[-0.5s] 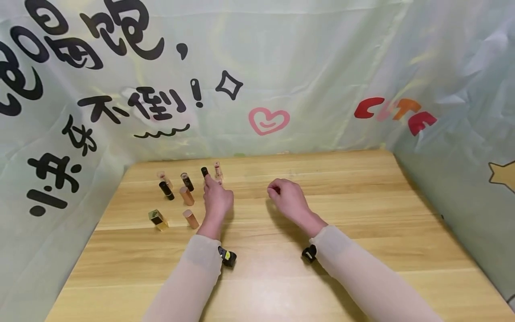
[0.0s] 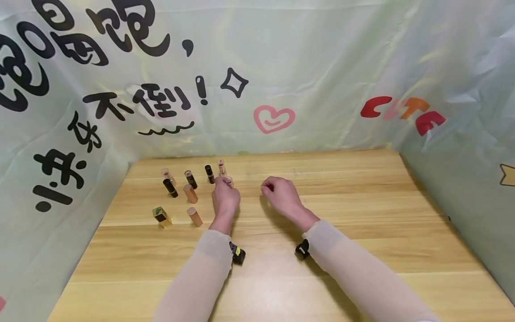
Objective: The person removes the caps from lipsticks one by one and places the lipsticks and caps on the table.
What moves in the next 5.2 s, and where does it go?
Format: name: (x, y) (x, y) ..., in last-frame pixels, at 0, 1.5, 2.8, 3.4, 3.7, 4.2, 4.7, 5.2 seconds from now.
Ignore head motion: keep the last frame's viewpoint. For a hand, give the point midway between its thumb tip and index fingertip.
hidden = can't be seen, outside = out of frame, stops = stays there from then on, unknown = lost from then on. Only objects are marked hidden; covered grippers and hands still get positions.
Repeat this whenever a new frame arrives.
rose-gold lipstick: (229, 182) (268, 196) (267, 197) (270, 193) (275, 176) (288, 171) stops
clear lipstick cap: (228, 180) (273, 192) (274, 194) (287, 181) (302, 171) (303, 174) stops
left hand: (234, 184) (278, 199) (280, 201) (277, 197) (282, 180) (297, 177) stops
right hand: (266, 188) (274, 195) (276, 196) (288, 181) (303, 171) (306, 172) (305, 174) (302, 175)

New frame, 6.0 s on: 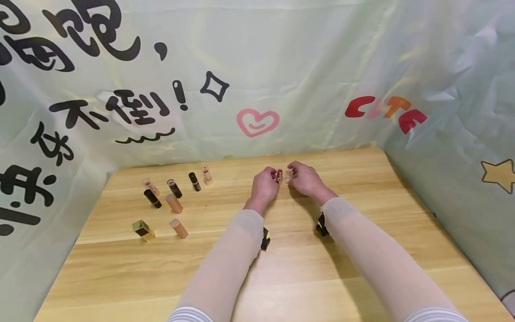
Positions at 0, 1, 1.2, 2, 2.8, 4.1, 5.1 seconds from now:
rose-gold lipstick: (208, 176) (208, 176) (208, 176) (206, 176) (233, 187) (252, 201) (252, 201)
clear lipstick cap: (206, 171) (206, 171) (206, 171) (205, 171) (235, 181) (255, 196) (256, 196)
left hand: (281, 177) (234, 183) (221, 188) (208, 185) (231, 184) (261, 203) (263, 202)
right hand: (293, 174) (253, 171) (239, 177) (206, 168) (234, 179) (256, 201) (257, 200)

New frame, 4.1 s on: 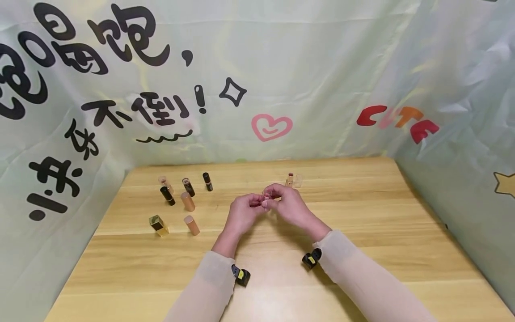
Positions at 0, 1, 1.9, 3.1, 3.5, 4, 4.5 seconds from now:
rose-gold lipstick: (263, 201) (263, 202) (262, 203) (257, 182) stops
clear lipstick cap: (266, 197) (267, 197) (267, 198) (267, 184) stops
left hand: (272, 204) (274, 203) (272, 206) (265, 187) stops
right hand: (267, 201) (269, 200) (268, 200) (272, 184) stops

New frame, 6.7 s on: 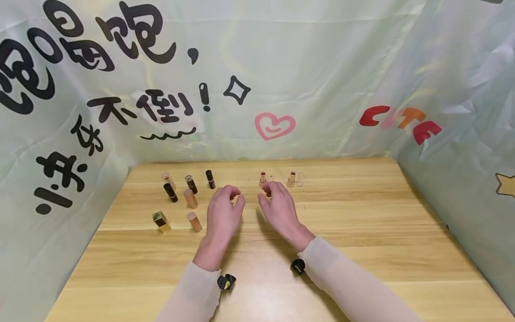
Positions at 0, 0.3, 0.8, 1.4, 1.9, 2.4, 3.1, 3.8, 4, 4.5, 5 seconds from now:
square gold lipstick: (163, 226) (163, 226) (163, 226) (163, 226) (163, 225) (158, 206) (235, 188) (243, 188) (242, 190) (242, 193) (243, 194)
square black and gold lipstick cap: (159, 218) (159, 218) (159, 218) (159, 218) (158, 217) (160, 201) (239, 179) (248, 179) (248, 182) stops
left hand: (245, 195) (238, 197) (214, 199) (167, 209) (162, 217) (166, 204) (240, 191) (249, 190) (250, 191) stops
right hand: (265, 192) (255, 196) (227, 196) (209, 201) (206, 202) (203, 196) (236, 182) (247, 184) (245, 186) (245, 189) (249, 189)

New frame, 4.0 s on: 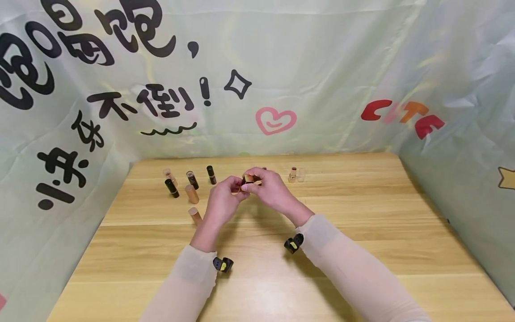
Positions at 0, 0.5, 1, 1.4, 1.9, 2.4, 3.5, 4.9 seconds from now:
square gold lipstick: (243, 187) (243, 191) (244, 192) (246, 188) (248, 187) (248, 188) (234, 181) (235, 177)
left hand: (251, 189) (252, 190) (253, 190) (255, 187) (258, 185) (258, 189) (238, 179) (234, 174)

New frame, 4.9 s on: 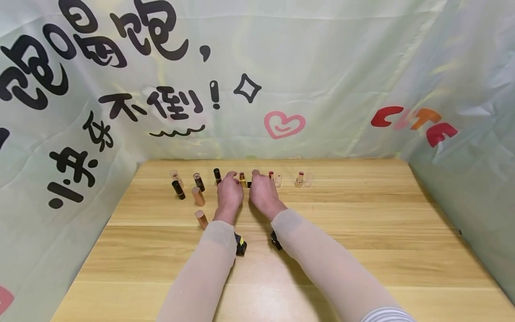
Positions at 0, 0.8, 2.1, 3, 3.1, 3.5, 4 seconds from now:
left hand: (241, 177) (247, 183) (224, 193) (220, 169) (220, 169) (220, 171) (226, 173)
right hand: (260, 181) (258, 187) (249, 201) (234, 183) (233, 182) (231, 183) (235, 173)

